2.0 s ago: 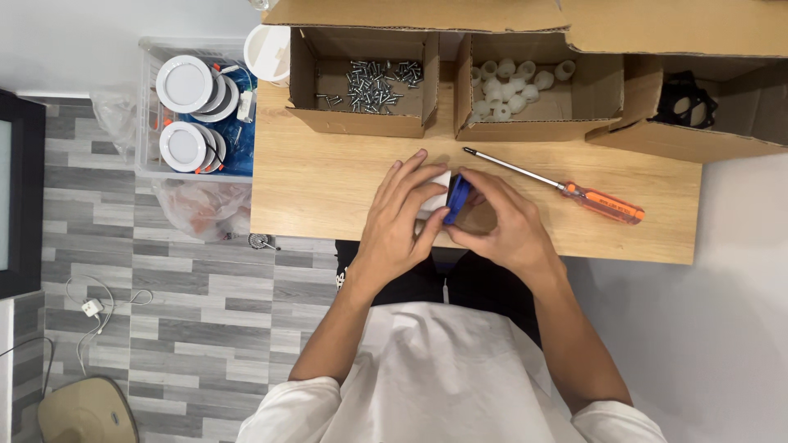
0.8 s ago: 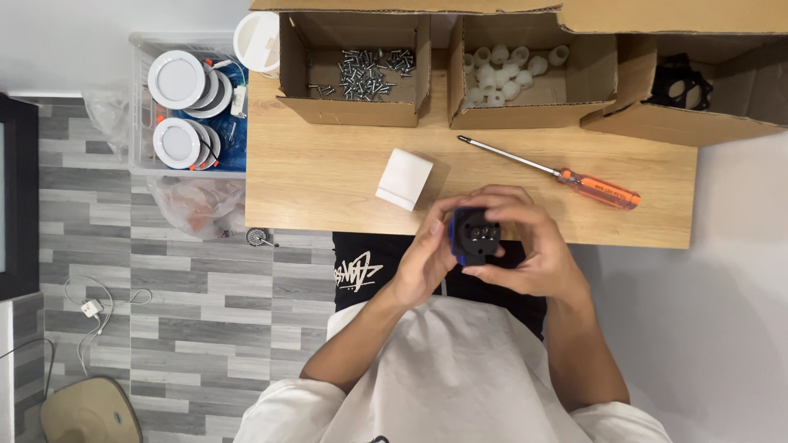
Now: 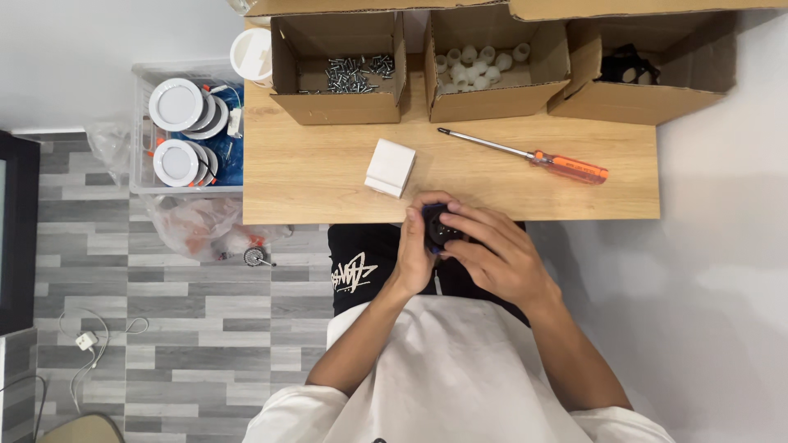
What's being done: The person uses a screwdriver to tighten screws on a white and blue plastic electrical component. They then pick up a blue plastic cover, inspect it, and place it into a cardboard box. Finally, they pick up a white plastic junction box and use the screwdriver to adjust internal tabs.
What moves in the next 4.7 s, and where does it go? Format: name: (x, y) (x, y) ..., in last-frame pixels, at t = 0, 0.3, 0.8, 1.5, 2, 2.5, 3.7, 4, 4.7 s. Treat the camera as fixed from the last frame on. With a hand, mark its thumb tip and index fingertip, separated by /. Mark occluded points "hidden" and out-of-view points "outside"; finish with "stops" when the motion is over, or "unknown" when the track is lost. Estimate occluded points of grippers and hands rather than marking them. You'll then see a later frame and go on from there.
blue flip-lid socket with black back: (440, 228) (432, 243) (425, 256) (434, 228) (431, 205) (429, 194) (416, 189) (408, 190) (412, 213)
orange-handled screwdriver: (531, 156) (531, 156) (531, 156) (528, 159) (522, 211) (479, 262) (461, 248) (454, 247) (456, 279)
thin black rubber gasket: (443, 228) (444, 247) (542, 179) hidden hidden hidden hidden hidden hidden
left hand: (404, 208)/(449, 201) (392, 218)/(452, 217) (393, 228)/(438, 232) (407, 209)/(438, 200) (409, 190)/(440, 178) (416, 184)/(439, 167) (406, 178)/(423, 172) (398, 176)/(414, 171) (400, 200)/(416, 194)
right hand: (443, 246)/(440, 245) (458, 251)/(463, 250) (562, 178)/(569, 175) (511, 166)/(529, 134) (523, 220)/(513, 196) (484, 273)/(472, 242) (470, 265)/(457, 236) (465, 266)/(447, 239) (463, 290)/(446, 259)

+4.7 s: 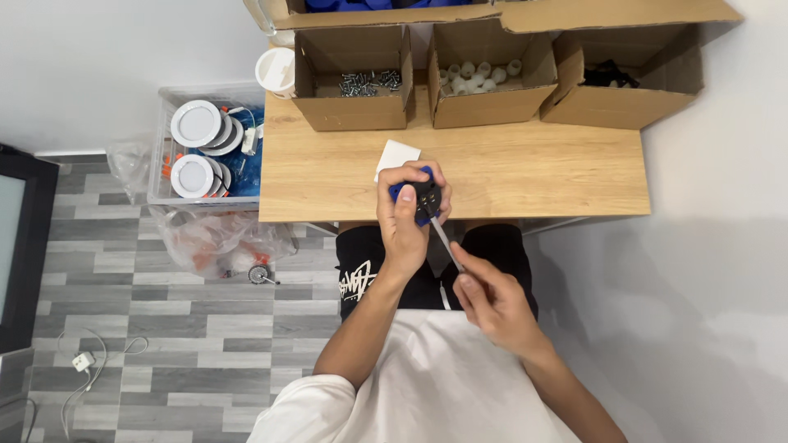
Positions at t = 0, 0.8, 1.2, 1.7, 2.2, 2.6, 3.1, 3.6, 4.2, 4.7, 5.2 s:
blue flip-lid socket with black back: (419, 197) (416, 192) (408, 185) (418, 161) (439, 147) (438, 138) (435, 138) outside outside outside outside
orange-handled screwdriver: (459, 266) (458, 268) (443, 265) (454, 240) (468, 244) (462, 237) (463, 235) (685, 102) outside outside outside
left hand: (408, 184)/(422, 180) (400, 175)/(419, 177) (389, 167)/(408, 168) (407, 151)/(422, 151) (430, 142)/(444, 140) (426, 134)/(441, 132) (417, 128)/(435, 133) outside outside outside outside
right hand: (466, 277)/(450, 245) (466, 276)/(447, 243) (454, 277)/(435, 248) (463, 260)/(453, 228) (477, 259)/(467, 223) (468, 250)/(459, 214) (465, 249)/(455, 216) (738, 37)/(706, 109) outside outside/(515, 18) outside/(522, 33)

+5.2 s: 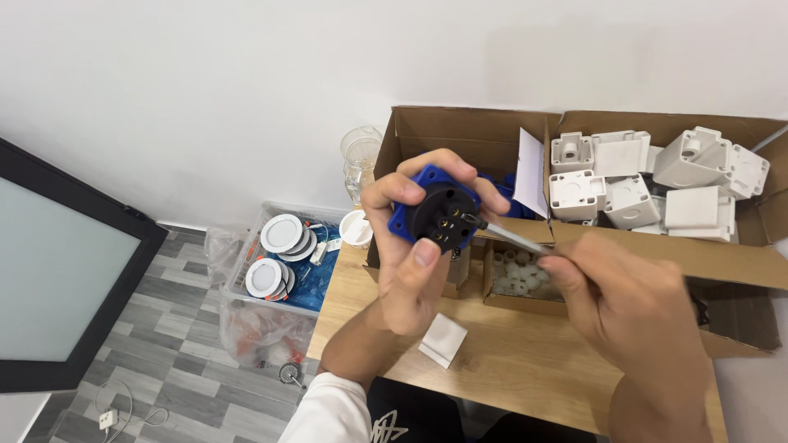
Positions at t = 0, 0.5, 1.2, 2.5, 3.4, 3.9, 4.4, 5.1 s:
blue flip-lid socket with black back: (438, 212) (436, 214) (445, 220) (533, 218) (547, 224) (550, 224) (561, 240) (560, 255)
orange-handled screwdriver: (557, 257) (558, 272) (551, 287) (625, 321) (619, 319) (621, 313) (630, 315) (624, 325)
left hand: (429, 242)/(419, 203) (429, 247)/(418, 208) (431, 248)/(429, 211) (542, 259)/(499, 184) (548, 256)/(532, 193) (536, 242)/(562, 213) (539, 249)/(580, 217) (544, 253)/(585, 234)
right hand: (551, 262)/(576, 286) (546, 272)/(564, 306) (547, 284)/(563, 320) (563, 258)/(593, 231) (557, 256)/(570, 234) (558, 262)/(580, 221) (564, 259)/(576, 229) (567, 275)/(578, 248)

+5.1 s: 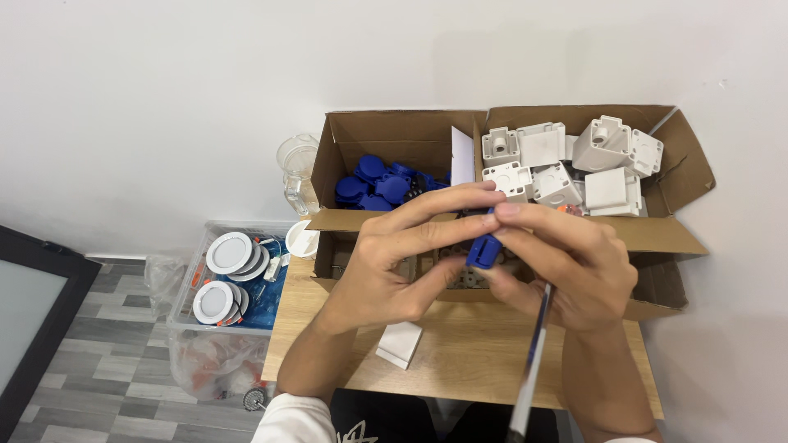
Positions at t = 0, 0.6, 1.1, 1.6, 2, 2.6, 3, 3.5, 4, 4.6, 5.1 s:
blue flip-lid socket with black back: (483, 242) (481, 250) (479, 251) (475, 222) (471, 217) (489, 232) (498, 237) (497, 237) (497, 238) (490, 237) (484, 250)
orange-handled screwdriver: (545, 302) (554, 301) (575, 270) (562, 263) (543, 260) (607, 263) (620, 239) (622, 243) (626, 243) (622, 249) (587, 284)
left hand: (467, 243)/(496, 220) (483, 278)/(491, 211) (487, 289)/(485, 201) (444, 209)/(487, 167) (443, 189)/(500, 169) (439, 199)/(519, 199) (456, 201)/(529, 221) (451, 211)/(526, 218) (448, 219)/(525, 216) (439, 215)/(522, 211) (421, 232)/(513, 213)
right hand: (493, 261)/(500, 234) (503, 263)/(500, 221) (505, 247)/(486, 213) (486, 264)/(508, 184) (473, 241)/(503, 188) (504, 271)/(561, 192) (557, 211)/(570, 181) (560, 209)/(565, 189) (554, 211)/(571, 185) (530, 235)/(561, 187) (485, 298)/(528, 212)

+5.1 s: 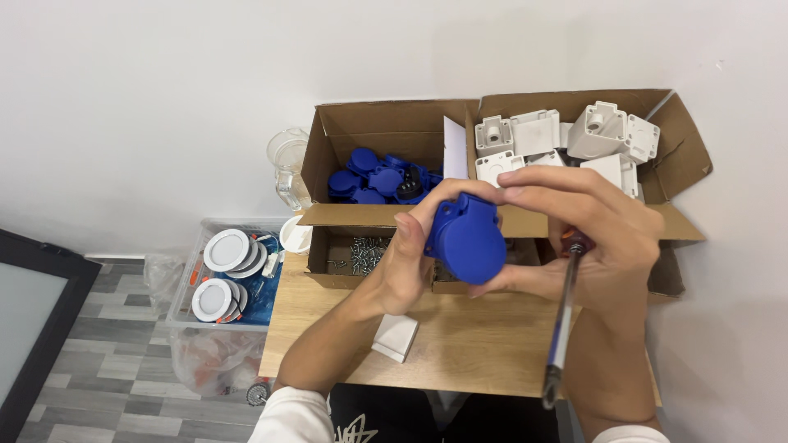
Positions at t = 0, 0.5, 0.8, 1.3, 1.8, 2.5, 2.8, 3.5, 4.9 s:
blue flip-lid socket with black back: (467, 239) (462, 241) (458, 242) (448, 243) (453, 244) (451, 239) (457, 225) (470, 216) (467, 214)
orange-handled screwdriver: (571, 271) (555, 271) (551, 272) (580, 266) (567, 263) (545, 260) (557, 253) (582, 247) (582, 258)
left hand: (398, 222)/(497, 201) (400, 233)/(492, 202) (403, 235)/(493, 207) (400, 261)/(486, 222) (432, 284)/(490, 215) (439, 279)/(486, 211) (454, 240)/(479, 186) (492, 260)/(452, 176) (478, 272)/(446, 177)
right hand: (470, 288)/(511, 198) (456, 282)/(496, 194) (453, 284)/(495, 189) (514, 220)/(500, 206) (495, 212)/(498, 211) (499, 203)/(499, 202) (495, 210)/(516, 208) (509, 213)/(515, 184) (486, 246)/(515, 197)

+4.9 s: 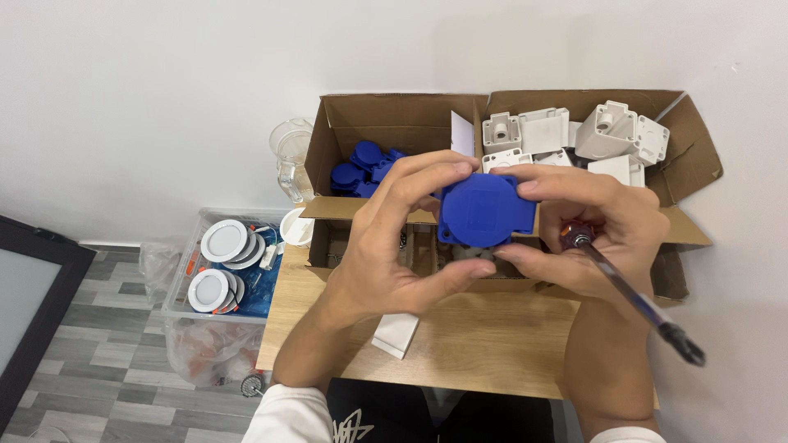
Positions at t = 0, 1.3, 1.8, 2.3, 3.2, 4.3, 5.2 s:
white plastic junction box: (395, 333) (395, 333) (395, 333) (395, 333) (395, 333) (392, 339) (485, 195)
orange-handled screwdriver: (598, 258) (600, 259) (598, 259) (599, 259) (594, 257) (400, 331) (552, 207)
left hand: (493, 270)/(464, 171) (494, 249)/(459, 177) (492, 244)/(460, 178) (495, 247)/(461, 177) (492, 242)/(463, 175) (378, 125)/(366, 114) (467, 235)/(472, 145)
right hand: (498, 243)/(531, 194) (504, 229)/(552, 180) (505, 227)/(550, 181) (504, 228)/(550, 182) (499, 221)/(536, 182) (419, 335)/(381, 327) (482, 224)/(490, 158)

